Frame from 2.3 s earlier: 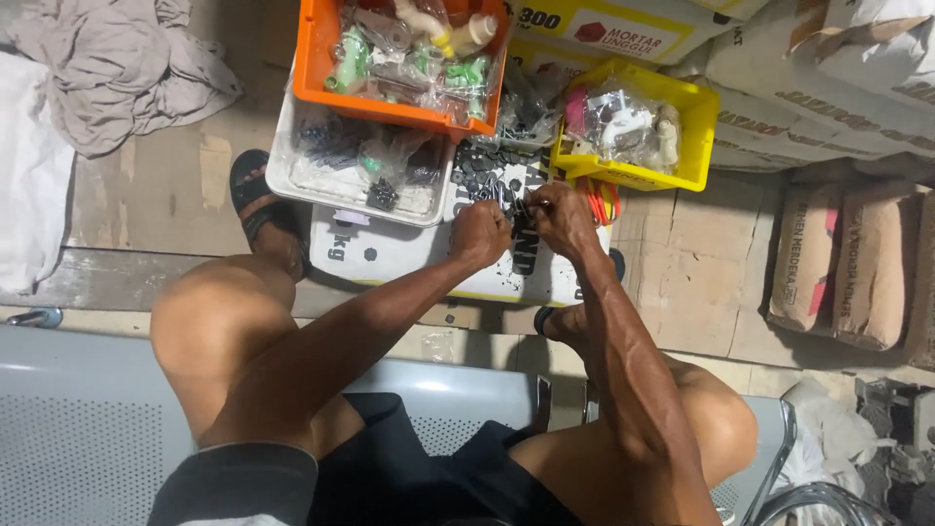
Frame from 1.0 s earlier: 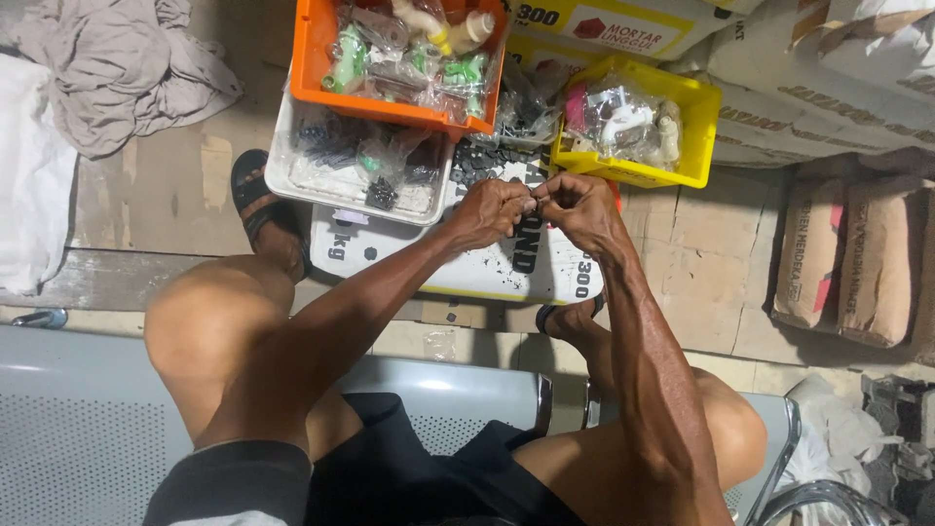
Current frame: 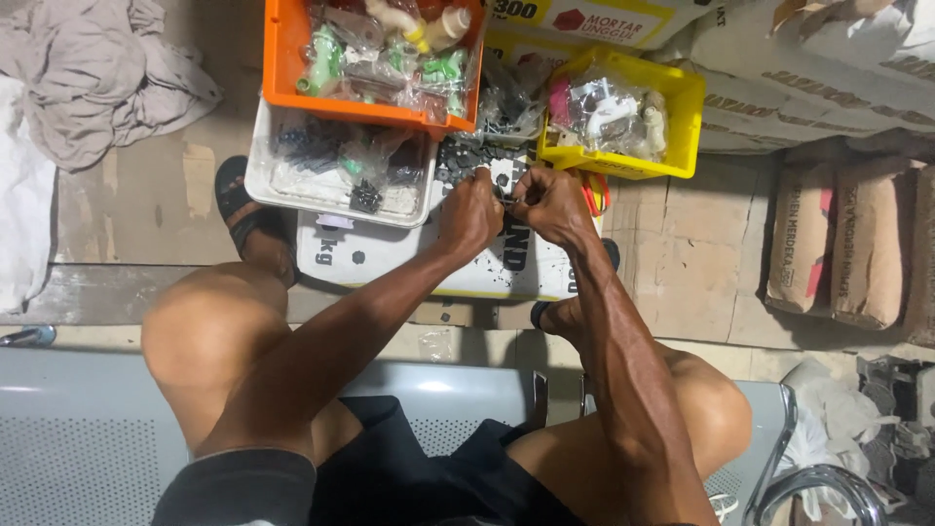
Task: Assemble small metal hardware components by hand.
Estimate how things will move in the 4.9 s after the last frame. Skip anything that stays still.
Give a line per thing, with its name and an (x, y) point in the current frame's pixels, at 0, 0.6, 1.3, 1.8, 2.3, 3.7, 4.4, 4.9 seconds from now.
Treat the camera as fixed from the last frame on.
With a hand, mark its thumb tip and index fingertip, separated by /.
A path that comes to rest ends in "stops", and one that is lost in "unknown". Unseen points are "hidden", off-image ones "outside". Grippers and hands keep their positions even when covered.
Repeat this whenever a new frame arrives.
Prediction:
small silver nail: hidden hidden hidden (539, 184) (539, 213) hidden hidden hidden
left hand: (491, 203)/(483, 185) (482, 224)/(484, 213) (511, 214)/(509, 219) (523, 190)/(524, 177) (524, 215)/(523, 224) (481, 239)/(484, 243) (489, 232)/(492, 238) (508, 195)/(517, 194)
right hand: (511, 209)/(515, 199) (500, 207)/(497, 199) (538, 214)/(548, 210) (552, 199)/(548, 181) (549, 224)/(545, 209) (492, 215)/(488, 213) (522, 211)/(520, 204) (538, 197)/(536, 189)

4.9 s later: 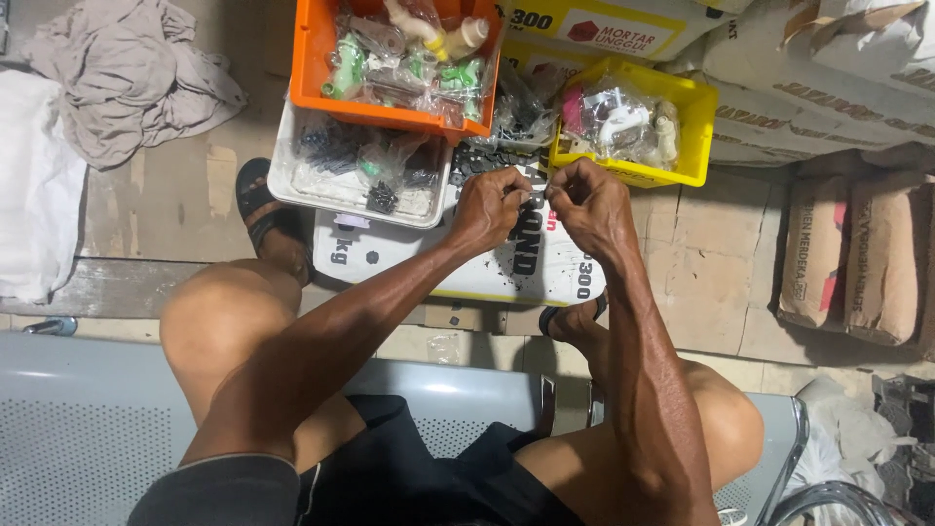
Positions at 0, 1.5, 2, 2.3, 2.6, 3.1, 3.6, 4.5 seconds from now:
small silver nail: (545, 184) (537, 207) hidden hidden hidden hidden hidden hidden
small silver nail: hidden hidden hidden hidden (549, 204) (541, 204) (581, 171) (568, 189)
small black washer: hidden hidden hidden hidden hidden hidden (541, 191) (552, 167)
left hand: (524, 191)/(532, 191) (527, 196)/(526, 208) (527, 211)/(524, 220) (519, 220)/(520, 228) (485, 228)/(487, 235) (490, 231)/(494, 225) (537, 199)/(546, 200) (547, 168)/(542, 162)
right hand: (554, 193)/(551, 186) (543, 218)/(546, 218) (567, 208)/(557, 204) (544, 207)/(538, 217) (555, 207)/(544, 201) (543, 213)/(533, 219) (586, 183)/(575, 177) (576, 205)/(564, 197)

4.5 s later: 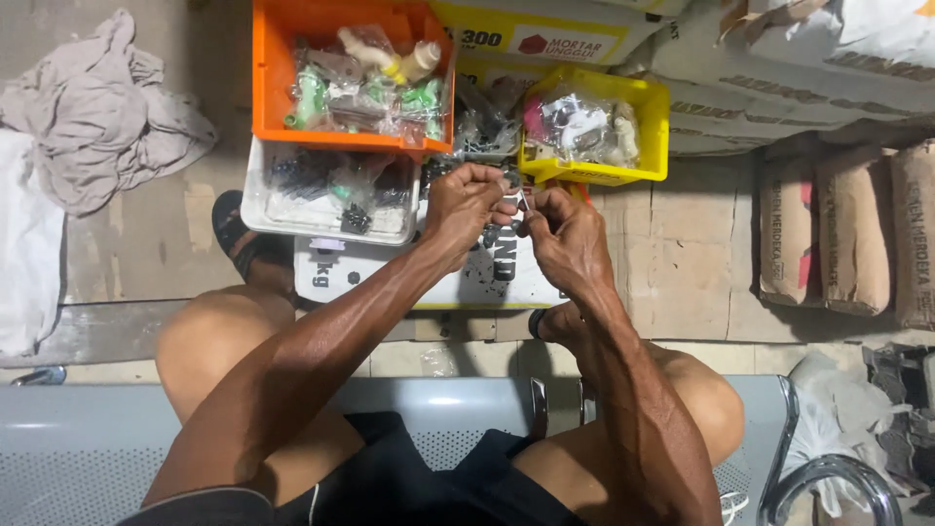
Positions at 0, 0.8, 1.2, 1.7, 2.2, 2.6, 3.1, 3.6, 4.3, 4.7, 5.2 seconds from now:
small black washer: (508, 181) (513, 193) (516, 204) (508, 193) hidden hidden hidden hidden hidden hidden hidden
left hand: (503, 183)/(499, 177) (510, 195)/(513, 188) (509, 207)/(520, 206) (497, 186)/(508, 180) (488, 217)/(493, 212) (474, 218)/(480, 224) (464, 256)/(470, 257) (472, 200)/(476, 197) (499, 213)/(508, 212) (473, 243)/(477, 245) (448, 260)/(452, 253)
right hand: (534, 217)/(522, 210) (527, 214)/(516, 214) (526, 215)/(522, 214) (515, 210)/(518, 182) (520, 233)/(527, 229) (503, 230)/(495, 220) (507, 221)/(506, 217) (519, 227)/(521, 206) (513, 217)/(523, 198) (518, 248)/(519, 239) (497, 242)/(494, 246)

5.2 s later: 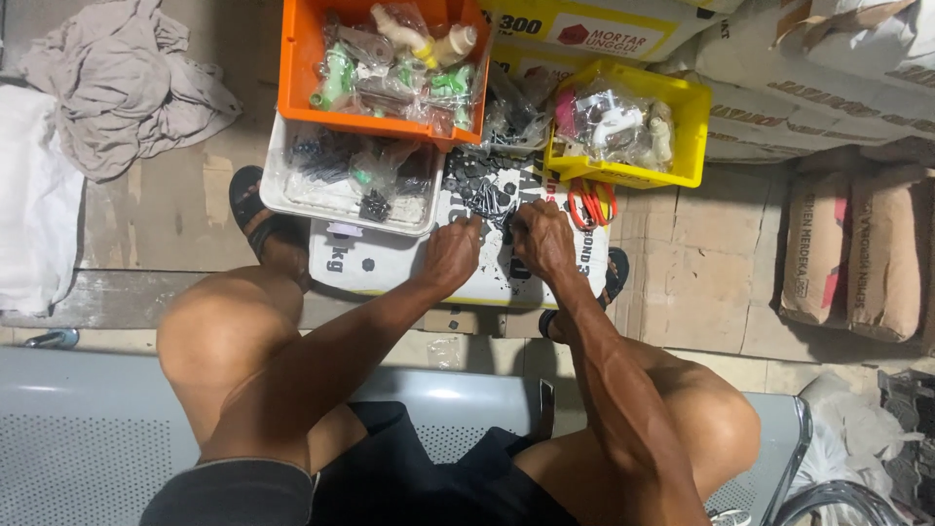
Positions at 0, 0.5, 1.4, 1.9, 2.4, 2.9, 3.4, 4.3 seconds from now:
left hand: (469, 239)/(473, 232) (485, 228)/(485, 235) (525, 209)/(530, 209) (500, 216)/(501, 215) (461, 260)/(460, 270) (461, 245)/(462, 252) (492, 233)/(493, 226) (481, 214)/(485, 208)
right hand: (519, 225)/(516, 229) (529, 212)/(525, 204) (531, 209)/(534, 196) (533, 234)/(536, 223) (509, 224)/(503, 224) (513, 230)/(509, 224) (506, 219)/(504, 219) (513, 224)/(505, 216)

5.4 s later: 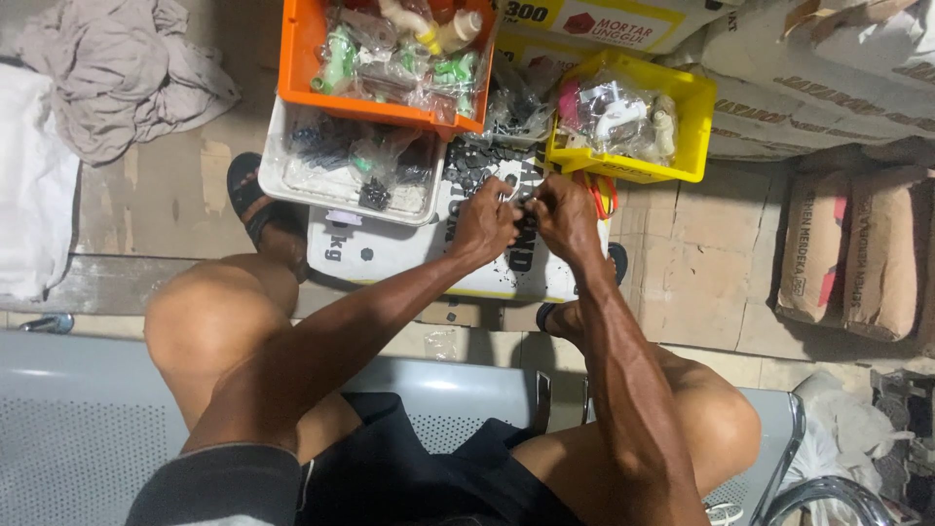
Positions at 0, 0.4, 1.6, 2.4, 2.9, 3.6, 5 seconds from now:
small silver nail: hidden hidden (549, 207) (551, 212) (531, 232) (530, 232) hidden
left hand: (501, 203)/(510, 194) (484, 232)/(482, 230) (523, 208)/(529, 210) (535, 194)/(531, 187) (507, 221)/(514, 222) (511, 221)/(514, 215) (488, 244)/(489, 243)
right hand: (526, 207)/(528, 202) (534, 214)/(541, 210) (550, 204)/(548, 196) (563, 220)/(554, 204) (542, 233)/(533, 226) (541, 231)/(530, 224) (518, 228)/(515, 219)

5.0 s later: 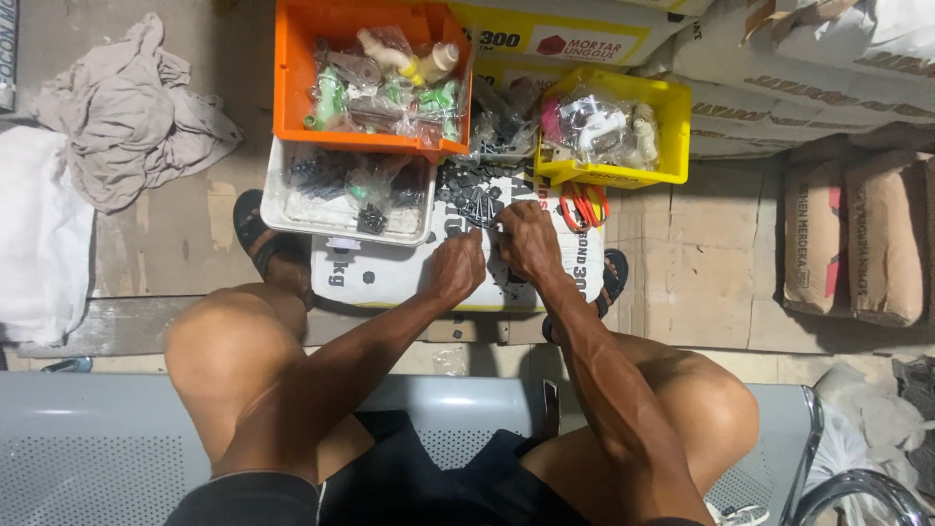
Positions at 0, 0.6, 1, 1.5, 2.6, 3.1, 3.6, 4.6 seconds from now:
small silver nail: hidden (503, 222) (515, 217) (537, 222) (538, 217) hidden hidden hidden
left hand: (474, 252)/(476, 251) (485, 258)/(494, 255) (492, 249)/(491, 250) (505, 213)/(501, 197) (530, 216)/(539, 208) (474, 253)/(479, 253) (468, 253)/(468, 246) (502, 227)/(504, 232)
right hand: (504, 235)/(500, 227) (510, 228)/(507, 221) (521, 220)/(512, 211) (545, 236)/(535, 216) (540, 222)/(541, 204) (555, 235)/(554, 231) (501, 237)/(502, 225) (533, 212)/(531, 203)

